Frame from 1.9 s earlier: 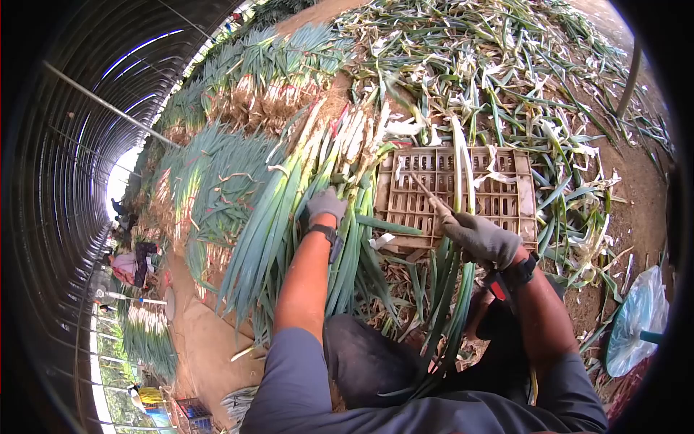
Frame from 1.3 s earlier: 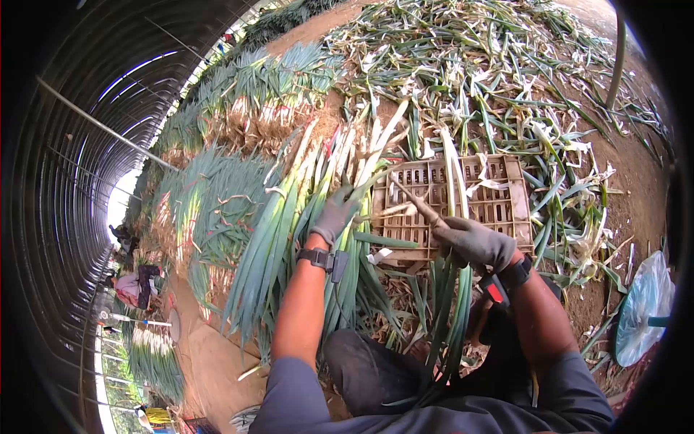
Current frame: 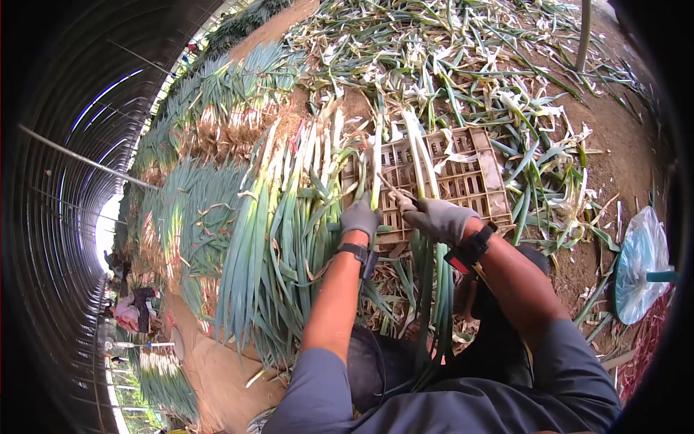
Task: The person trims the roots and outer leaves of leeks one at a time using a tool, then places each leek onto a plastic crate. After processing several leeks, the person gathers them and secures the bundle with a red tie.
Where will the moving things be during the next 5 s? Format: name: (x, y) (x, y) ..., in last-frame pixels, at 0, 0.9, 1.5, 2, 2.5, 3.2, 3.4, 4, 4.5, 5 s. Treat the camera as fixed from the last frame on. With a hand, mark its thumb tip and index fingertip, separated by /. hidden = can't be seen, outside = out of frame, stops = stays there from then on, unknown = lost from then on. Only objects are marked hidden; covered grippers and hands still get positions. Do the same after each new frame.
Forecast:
wooden-handled trimming knife: (400, 199) (395, 206) (407, 224) (416, 241) (394, 203) (433, 169) (407, 179) (377, 188) (398, 214) (393, 217)
leek: (374, 206) (379, 265) (372, 269) (352, 290) (358, 249) (420, 215) (412, 209) stops
leek: hidden hidden hidden hidden hidden hidden hidden (294, 193) (369, 213) (370, 208)
left hand: (379, 212)/(365, 197) (384, 268)/(377, 250) (374, 269)/(363, 257) (333, 192)/(326, 178) (366, 255)/(345, 235) (414, 210)/(409, 204) (338, 210)/(335, 201) (296, 197)/(287, 190) (368, 228)/(356, 214) (379, 223)/(360, 205)
right hand: (406, 210)/(419, 222) (390, 211)/(406, 223) (415, 242)/(420, 241) (427, 258)/(436, 259) (394, 214)/(408, 225) (442, 183)/(439, 200) (417, 198)/(420, 207) (389, 208)/(399, 220) (406, 233)/(414, 243) (395, 228)/(397, 222)

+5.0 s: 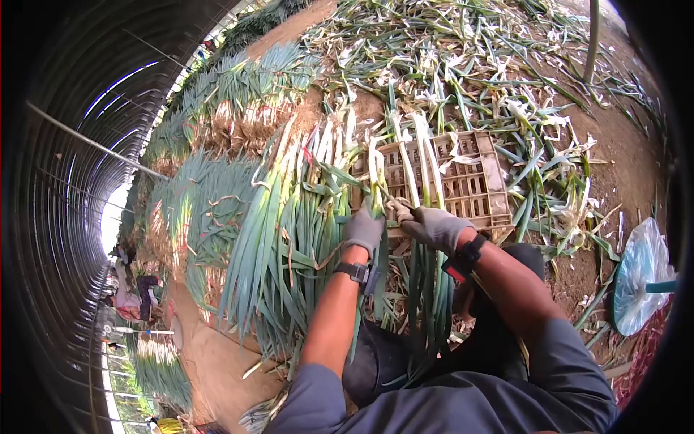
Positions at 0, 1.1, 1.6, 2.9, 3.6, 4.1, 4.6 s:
wooden-handled trimming knife: (398, 207) (404, 193) (419, 169) (382, 186) (415, 204) (402, 219) (392, 207)
leek: (377, 204) (378, 231) (428, 200) (428, 200) (428, 200) (428, 200) hidden
leek: hidden hidden hidden (321, 199) (379, 196) (380, 202) (386, 226)
left hand: (384, 215)/(367, 198) (377, 256)/(374, 238) (384, 228)/(377, 220) (322, 207)/(318, 201) (381, 199)/(377, 192) (388, 209)/(381, 200) (393, 239)/(383, 230)
right hand: (399, 217)/(402, 213) (411, 205)/(421, 217) (425, 187)/(428, 196) (390, 199)/(395, 210) (427, 220)/(433, 234) (406, 229)/(420, 244) (394, 218)/(407, 230)

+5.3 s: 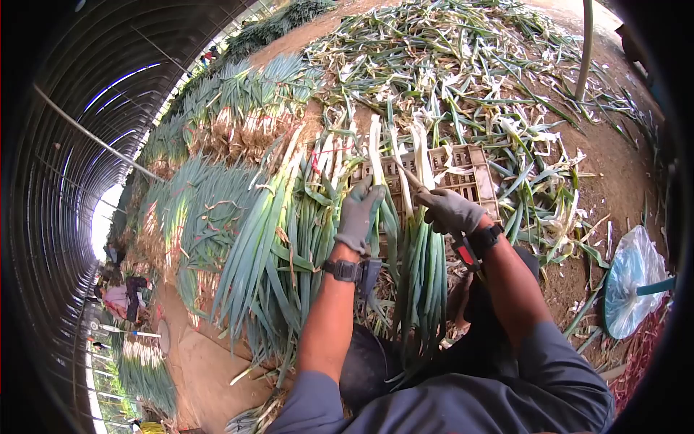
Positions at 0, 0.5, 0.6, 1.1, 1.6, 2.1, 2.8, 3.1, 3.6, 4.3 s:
wooden-handled trimming knife: (413, 180) (435, 167) (427, 171) (403, 183) (388, 188) (387, 183) (412, 144) (442, 112) (430, 135) (413, 205)
leek: (381, 193) (382, 166) (386, 162) (388, 224) stops
red tie string: (317, 161) (317, 161) (317, 161) (317, 161) (317, 161) (319, 156) (342, 92) hidden hidden hidden
left hand: (380, 190)/(376, 179) (383, 159)/(378, 145) (389, 169)/(383, 156) (364, 213)/(361, 207) (318, 203)/(300, 200) (317, 170)/(298, 159) (328, 61)/(329, 56) (386, 20)/outside (350, 222)/(348, 206) (287, 363)/(279, 347)
right hand: (419, 194)/(424, 207) (437, 177)/(438, 197) (434, 179)/(436, 200) (410, 195)/(413, 211) (395, 198)/(401, 213) (394, 190)/(399, 211) (420, 169)/(411, 173) (445, 130)/(435, 142) (431, 154)/(427, 170) (419, 218)/(408, 234)

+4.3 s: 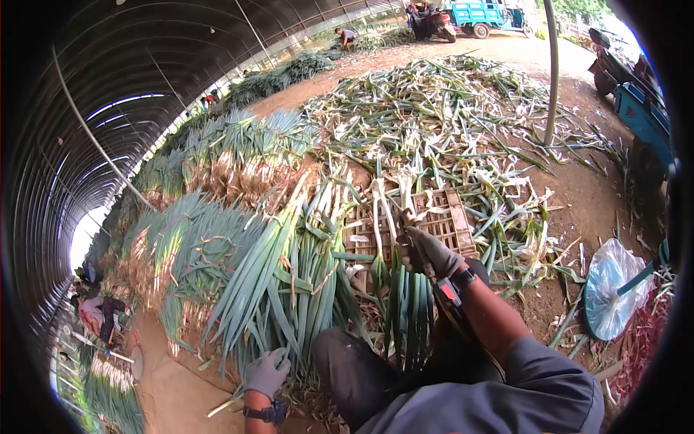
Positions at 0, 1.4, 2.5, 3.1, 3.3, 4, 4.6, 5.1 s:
wooden-handled trimming knife: (404, 219) (376, 206) (383, 247) (384, 241) (385, 236) (383, 232) stops
leek: hidden hidden (364, 252) (363, 250) (364, 242) (358, 244) (361, 272) (362, 280)
left hand: (291, 365)/(282, 352) (277, 224)/(270, 215) (360, 248)/(350, 239) (367, 246)/(354, 239) (369, 236)/(356, 231) (365, 244)/(356, 232) (370, 278)/(353, 259) (367, 289)/(352, 284)
right hand: (409, 229)/(401, 242) (381, 219)/(380, 233) (386, 251)/(399, 264) (386, 247)/(398, 261) (386, 239)/(397, 253) (385, 236)/(391, 252) (382, 233)/(383, 239) (379, 239)/(387, 249)

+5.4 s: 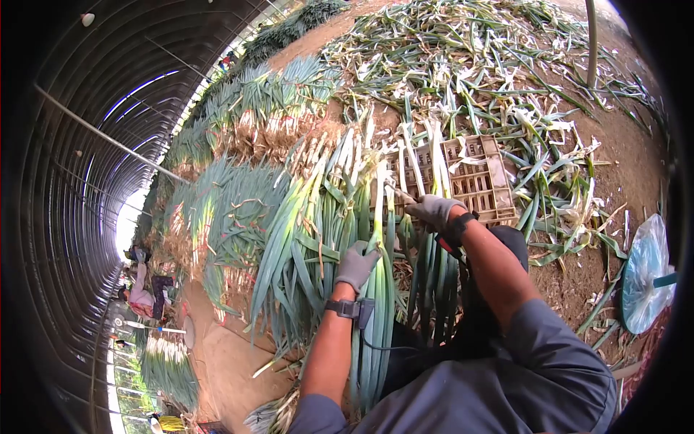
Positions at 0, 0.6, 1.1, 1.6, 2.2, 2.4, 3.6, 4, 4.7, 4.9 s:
wooden-handled trimming knife: (406, 197) (454, 153) (426, 179) (424, 170) (410, 176) (403, 176) (399, 194) (392, 207) (393, 192) (396, 197)
bunch of untrimmed leeks: (291, 209) (291, 209) (291, 209) (291, 209) (291, 209) (300, 197) (307, 220) stops
leek: (377, 239) (399, 165) (424, 189) stops
loose leek leaf: (390, 233) (388, 228) (386, 225) (364, 181) hidden hidden hidden hidden hidden hidden
leek: hidden hidden hidden hidden hidden hidden (369, 194) (367, 191) (371, 191) (378, 213)
left hand: (379, 252)/(370, 248) (393, 159)/(394, 158) (385, 205)/(375, 202) (354, 143)/(351, 147) (317, 182)/(310, 175) (308, 203)/(286, 191) (366, 205)/(362, 195) (375, 207)/(362, 199) (378, 200)/(368, 193) (385, 219)/(379, 209)
right hand: (407, 206)/(417, 216) (455, 162)/(454, 180) (430, 192)/(437, 202) (426, 184)/(436, 196) (415, 188)/(426, 200) (407, 188)/(418, 198) (403, 203)/(416, 221) (394, 213)/(410, 228) (390, 195)/(400, 214) (392, 198)/(402, 220)

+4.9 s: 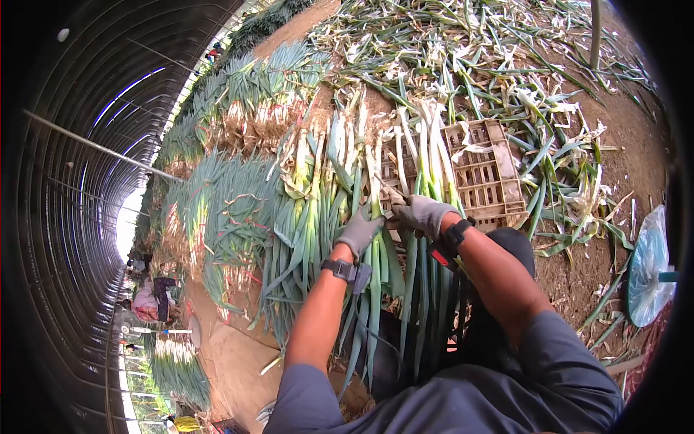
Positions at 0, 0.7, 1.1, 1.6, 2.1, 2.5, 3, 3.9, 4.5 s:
wooden-handled trimming knife: (395, 196) (389, 207) (384, 208) (386, 208) (425, 158) (429, 174) (421, 188) (390, 204) (397, 195)
leek: (376, 215) (389, 248) (395, 247) (395, 243) (395, 207) (467, 178) stops
leek: (378, 179) (378, 179) (378, 179) (378, 179) (378, 179) (378, 179) (375, 198) (378, 203) (378, 227)
left hand: (384, 219)/(377, 207) (402, 268)/(386, 250) (407, 274)/(387, 257) (402, 280)/(384, 259) (402, 227)/(375, 201) (411, 201)/(411, 193) (379, 206)/(379, 203) (384, 213)/(365, 201) (385, 243)/(374, 228)
right hand: (391, 199)/(403, 221) (388, 216)/(402, 219) (385, 216)/(400, 217) (388, 221)/(403, 218) (426, 164)/(432, 185) (439, 188)/(438, 198) (424, 202)/(439, 212) (394, 217)/(404, 223) (394, 201)/(407, 215)

